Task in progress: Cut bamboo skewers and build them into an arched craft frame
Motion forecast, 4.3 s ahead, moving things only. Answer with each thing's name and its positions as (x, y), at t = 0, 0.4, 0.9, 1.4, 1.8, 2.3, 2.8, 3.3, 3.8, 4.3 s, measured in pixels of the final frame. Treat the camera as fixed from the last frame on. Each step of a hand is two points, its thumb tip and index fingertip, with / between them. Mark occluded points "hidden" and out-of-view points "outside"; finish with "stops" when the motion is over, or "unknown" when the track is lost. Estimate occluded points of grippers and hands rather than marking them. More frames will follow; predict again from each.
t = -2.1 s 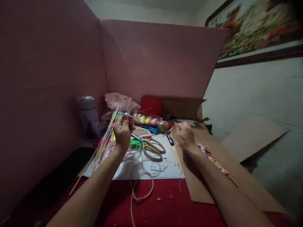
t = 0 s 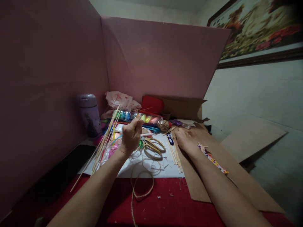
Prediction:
gold-handled scissors: (150, 145) (150, 145) (150, 145) (150, 145) (147, 142) (155, 136) (156, 138) (159, 136) stops
short bamboo skewer piece: (138, 118) (139, 118) (138, 118) (112, 111) (118, 111) (134, 119) (147, 139) (151, 132) stops
left hand: (142, 122)/(144, 126) (142, 122)/(144, 127) (141, 120)/(145, 121) (117, 111)/(125, 112) (121, 113)/(130, 112) (136, 118)/(140, 119) (149, 126)/(148, 134) (153, 128)/(153, 137) (115, 127)/(115, 128) (119, 122)/(119, 121)
right hand: (177, 135)/(173, 134) (174, 135)/(172, 136) (169, 132)/(168, 134) (153, 146)/(150, 148) (153, 147)/(152, 143) (164, 142)/(161, 141) (156, 140)/(156, 143) (151, 141)/(150, 145) stops

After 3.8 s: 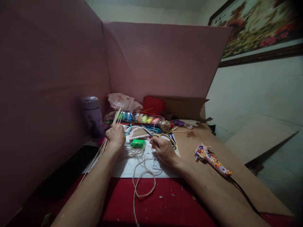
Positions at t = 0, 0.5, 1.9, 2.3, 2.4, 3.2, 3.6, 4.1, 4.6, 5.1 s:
long bamboo skewer: hidden (116, 122) (106, 98) (133, 108) (141, 113) (150, 116) (152, 115) (152, 116) (152, 116) (149, 116)
left hand: (117, 128)/(117, 128) (121, 123)/(121, 122) (125, 113)/(127, 107) (145, 120)/(144, 123) (150, 125)/(149, 128) (155, 127)/(157, 129) (155, 129)/(155, 133) (155, 129)/(155, 131) stops

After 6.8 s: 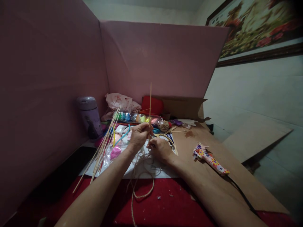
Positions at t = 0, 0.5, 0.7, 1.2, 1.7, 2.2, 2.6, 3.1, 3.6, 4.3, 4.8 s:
gold-handled scissors: (160, 137) (157, 140) (158, 139) (166, 130) (167, 128) (158, 132) (156, 131) (155, 130) (155, 131) (155, 134) (155, 135)
short bamboo skewer piece: (150, 136) (148, 138) (149, 139) (149, 139) (149, 121) (142, 122) hidden hidden hidden hidden hidden
long bamboo skewer: (150, 117) (146, 116) (149, 116) (149, 117) (152, 105) (148, 115) (149, 119) (149, 122) stops
left hand: (154, 125)/(152, 131) (151, 123)/(150, 128) (153, 125)/(151, 130) (155, 124)/(151, 129) (154, 117)/(151, 124) (146, 120)/(143, 129) (147, 123)/(144, 133) (145, 126)/(143, 136) (144, 129)/(141, 137) (144, 128)/(142, 136) (142, 128)/(141, 134)
right hand: (148, 145)/(149, 147) (161, 142)/(160, 140) (162, 142)/(161, 136) (159, 133)/(162, 132) (164, 129)/(162, 129) (155, 141)/(154, 136) (155, 142)/(154, 137) (155, 142)/(154, 137) (155, 143)/(154, 138) (150, 144)/(152, 140) (150, 145)/(151, 140)

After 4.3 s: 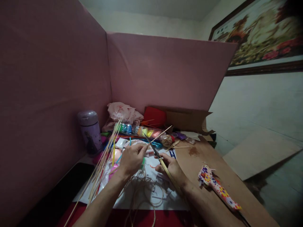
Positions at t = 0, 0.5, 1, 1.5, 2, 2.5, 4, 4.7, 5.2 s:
gold-handled scissors: (160, 160) (160, 160) (160, 161) (160, 161) (160, 160) (159, 161) (159, 160) (153, 158) (150, 166)
long bamboo skewer: (151, 142) (152, 142) (151, 141) (151, 142) (152, 141) (151, 141) (149, 139) (132, 132) (149, 141)
left hand: (147, 147)/(145, 155) (145, 148)/(144, 155) (149, 147)/(144, 154) (145, 146)/(141, 154) (147, 146)/(144, 153) (149, 148)/(141, 154) (149, 146)/(141, 152) (131, 135)/(129, 144) (147, 143)/(147, 149)

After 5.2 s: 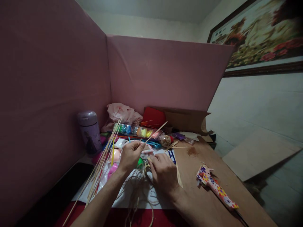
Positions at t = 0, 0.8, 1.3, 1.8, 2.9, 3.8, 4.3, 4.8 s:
short bamboo skewer piece: hidden hidden hidden hidden (144, 153) (140, 150) (151, 158) (149, 155)
long bamboo skewer: (147, 141) (154, 152) (155, 153) (150, 151) (146, 158) (174, 168) hidden hidden
left hand: (145, 143)/(146, 149) (151, 154)/(148, 157) (151, 155)/(150, 154) (154, 153)/(146, 160) (142, 140)/(143, 142) (141, 140)/(140, 144) (152, 147)/(154, 152) (118, 146)/(115, 143)
right hand: (151, 161)/(149, 158) (159, 155)/(157, 153) (158, 156)/(156, 157) (165, 150)/(165, 154) (151, 167)/(148, 167) (171, 166)/(175, 169) (152, 165)/(152, 172) (150, 167)/(148, 172)

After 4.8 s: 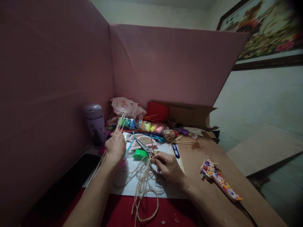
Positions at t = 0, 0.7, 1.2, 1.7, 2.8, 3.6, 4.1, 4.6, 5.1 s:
short bamboo skewer piece: (153, 148) (168, 139) (162, 142) (155, 149) (157, 152) (155, 151) (157, 152) (157, 152) (156, 154)
long bamboo skewer: (116, 131) (132, 116) (146, 128) (155, 131) (158, 133) stops
left hand: (122, 139)/(119, 137) (135, 129)/(135, 128) (152, 139)/(150, 140) (157, 144)/(157, 146) (159, 147)/(160, 152) (161, 145)/(160, 148) stops
right hand: (154, 159)/(153, 164) (162, 149)/(159, 151) (157, 155)/(154, 156) (159, 160)/(154, 162) (156, 162)/(155, 165) stops

